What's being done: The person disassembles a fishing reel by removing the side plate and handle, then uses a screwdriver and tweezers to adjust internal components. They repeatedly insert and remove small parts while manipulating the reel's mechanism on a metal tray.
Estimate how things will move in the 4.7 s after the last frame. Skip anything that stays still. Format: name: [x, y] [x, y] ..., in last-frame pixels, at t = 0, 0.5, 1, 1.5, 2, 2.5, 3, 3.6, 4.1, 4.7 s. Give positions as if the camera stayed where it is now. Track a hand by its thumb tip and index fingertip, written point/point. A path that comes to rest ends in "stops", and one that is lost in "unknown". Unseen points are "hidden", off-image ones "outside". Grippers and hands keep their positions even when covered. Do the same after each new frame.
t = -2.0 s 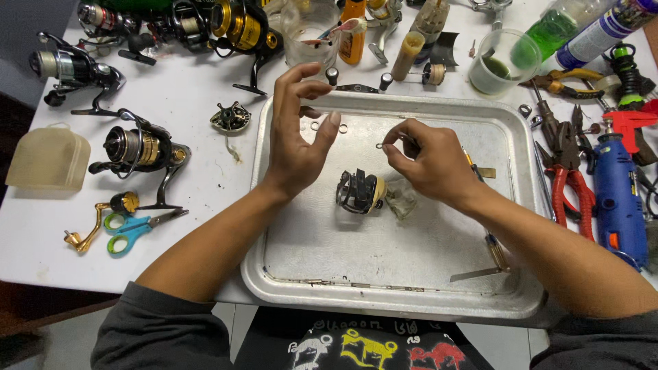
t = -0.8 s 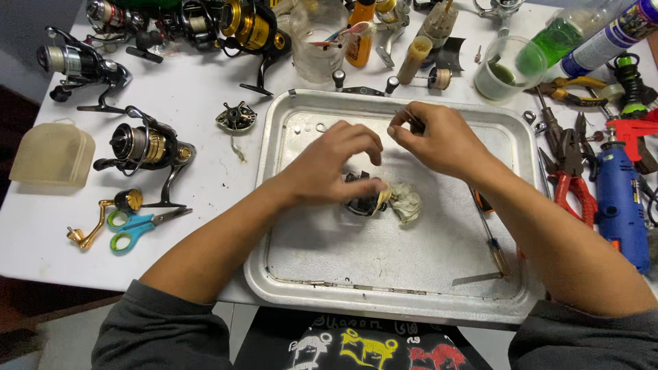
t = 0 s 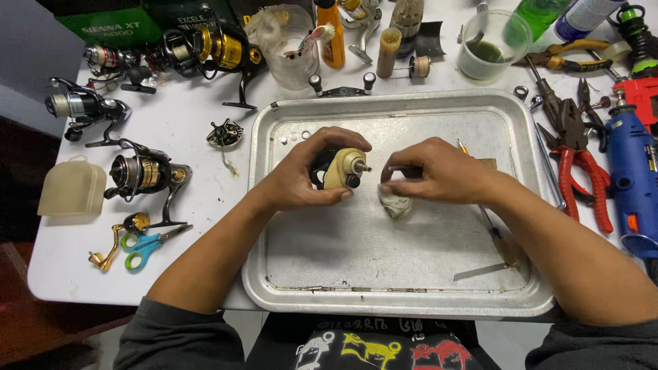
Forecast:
black and cream baitcasting reel body: [340, 170] [343, 175] [342, 179] [342, 186] [344, 185] [342, 190] [344, 190] [339, 166] [349, 177] [349, 185]
metal tweezers: [403, 169] [390, 164] [382, 171] [388, 174] [381, 173] [389, 180] [388, 177] [380, 163] [385, 165] [380, 171]
left hand: [353, 197]/[360, 144] [356, 204]/[358, 149] [351, 202]/[365, 154] [348, 208]/[368, 166] [349, 207]/[370, 166] [348, 212]/[372, 176] [346, 210]/[372, 178] [342, 189]/[354, 132] [355, 205]/[362, 158] [366, 214]/[360, 164]
right hand: [384, 187]/[383, 179] [387, 167]/[373, 153] [387, 171]/[375, 161] [388, 175]/[373, 177] [389, 169]/[375, 165] [386, 181]/[374, 186] [383, 179]/[369, 183] [384, 166]/[376, 157] [388, 165]/[380, 159] [385, 168]/[375, 162]

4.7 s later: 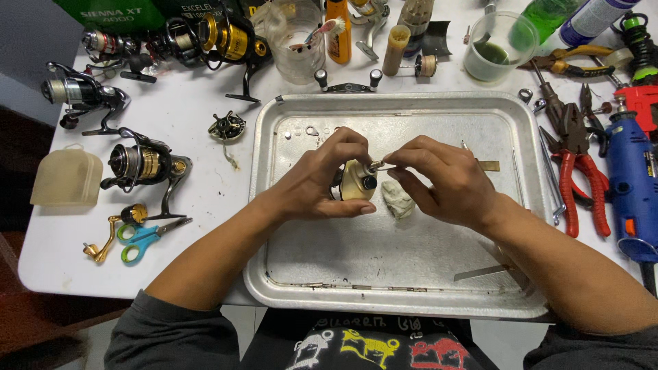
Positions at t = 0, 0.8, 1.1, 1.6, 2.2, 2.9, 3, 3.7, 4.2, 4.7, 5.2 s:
left hand: [373, 210]/[369, 160] [373, 204]/[368, 169] [371, 203]/[368, 173] [370, 203]/[364, 173] [363, 202]/[360, 168] [358, 201]/[355, 162] [360, 202]/[355, 158] [361, 208]/[366, 161] [361, 205]/[368, 160] [363, 204]/[372, 155] [363, 199]/[375, 139]
right hand: [393, 164]/[384, 158] [395, 170]/[389, 161] [395, 170]/[392, 160] [392, 168]/[390, 162] [393, 169]/[391, 168] [390, 174]/[392, 175] [389, 171]/[392, 174] [390, 170]/[395, 171] [391, 166]/[396, 169] [396, 163]/[398, 165] [401, 156]/[407, 157]

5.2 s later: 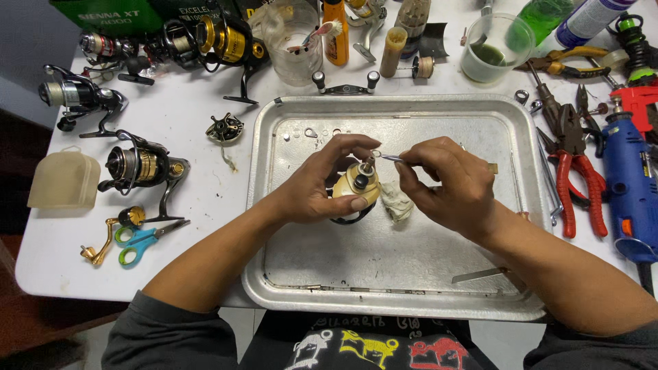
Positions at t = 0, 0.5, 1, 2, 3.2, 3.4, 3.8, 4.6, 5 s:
black and cream baitcasting reel body: [355, 190] [303, 116] [309, 126] [301, 126] [363, 174] [365, 179] [361, 182] [350, 151] [355, 153]
metal tweezers: [395, 158] [378, 144] [370, 138] [370, 129] [409, 172] stops
thin metal shim washer: [376, 153] [361, 140] [363, 137] [360, 132] hidden hidden hidden hidden hidden
left hand: [362, 201]/[373, 141] [278, 91]/[292, 89] [287, 100]/[302, 92] [280, 102]/[296, 86] [372, 195]/[374, 137] [374, 200]/[379, 145] [376, 205]/[380, 154] [346, 153]/[357, 122] [362, 178]/[354, 120]
right hand: [399, 157]/[405, 158] [378, 145]/[381, 140] [377, 140]/[378, 134] [376, 134]/[377, 126] [390, 169]/[390, 155] [389, 180]/[387, 161] [385, 181]/[387, 164] [385, 175]/[381, 152] [384, 172]/[385, 166]

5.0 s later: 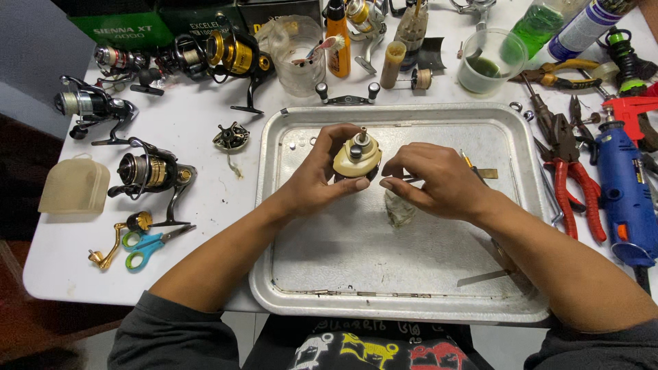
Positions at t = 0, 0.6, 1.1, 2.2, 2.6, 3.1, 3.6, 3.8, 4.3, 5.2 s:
black and cream baitcasting reel body: [357, 159] [357, 169] [357, 162] [333, 151] [340, 144] [332, 138] [349, 146] [335, 137] [340, 145] [358, 155]
black and orange screwdriver: [475, 171] [475, 171] [475, 171] [407, 141] [371, 146] [382, 149] [400, 128] [414, 132] [415, 158] [421, 156]
left hand: [364, 184]/[356, 128] [361, 185]/[364, 141] [358, 163]/[368, 137] [362, 174]/[341, 128] [317, 122]/[346, 113] [304, 114]/[331, 115] [349, 146]/[332, 118] [327, 122]/[328, 111] [321, 121]/[349, 112] [334, 132]/[363, 122]
right hand: [384, 178]/[385, 173] [379, 186]/[390, 154] [379, 177]/[395, 141] [424, 138]/[428, 147] [396, 133]/[381, 138] [398, 144]/[384, 145] [412, 127]/[407, 128] [420, 139]/[419, 122] [410, 161]/[412, 147] [391, 163]/[403, 155]

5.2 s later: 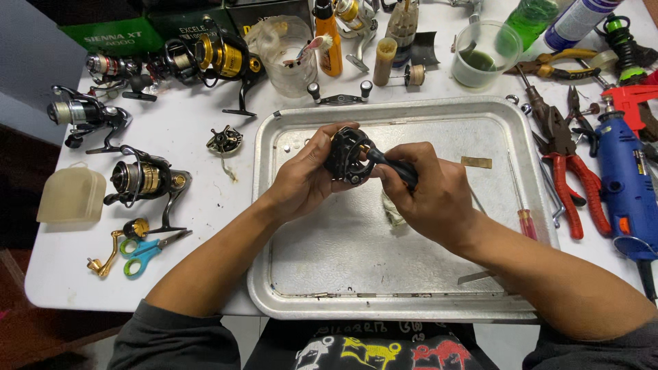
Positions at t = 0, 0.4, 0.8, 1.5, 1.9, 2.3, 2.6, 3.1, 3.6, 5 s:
left hand: [324, 135]/[354, 123] [329, 146]/[351, 120] [338, 160]/[347, 121] [335, 156]/[355, 119] [336, 153]/[352, 116] [336, 154]/[352, 118] [337, 155]/[353, 117] [339, 158]/[351, 122] [337, 151]/[349, 115] [339, 156]/[351, 121]
right hand: [382, 164]/[394, 156] [391, 159]/[397, 152] [401, 155]/[401, 151] [405, 159]/[409, 152] [384, 171]/[394, 160] [384, 174]/[391, 167] [382, 176]/[389, 171] [385, 173]/[390, 174] [399, 153]/[396, 137] [386, 167]/[381, 155]

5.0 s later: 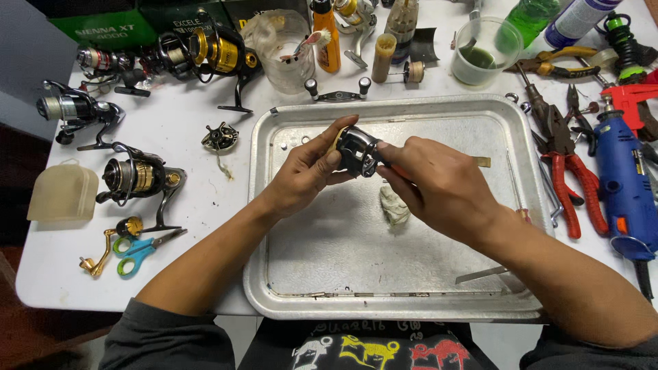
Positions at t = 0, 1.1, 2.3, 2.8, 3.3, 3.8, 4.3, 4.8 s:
black and cream baitcasting reel body: [358, 151] [359, 152] [353, 144] [354, 148] [357, 183] [364, 193] [365, 193] [350, 185]
black and orange screwdriver: [385, 154] [389, 155] [399, 158] [395, 138] [398, 160] [402, 164] [398, 168] [423, 181]
left hand: [338, 154]/[350, 117] [341, 154]/[352, 117] [335, 144]/[345, 110] [342, 163]/[334, 124] [361, 207]/[372, 151] [366, 225]/[375, 160] [362, 215]/[377, 158] [368, 205]/[350, 151]
right hand: [385, 165]/[381, 153] [388, 161]/[391, 145] [384, 162]/[378, 143] [392, 152]/[388, 131] [387, 171]/[378, 154] [388, 174]/[377, 160] [387, 177]/[373, 158] [410, 187]/[408, 174]

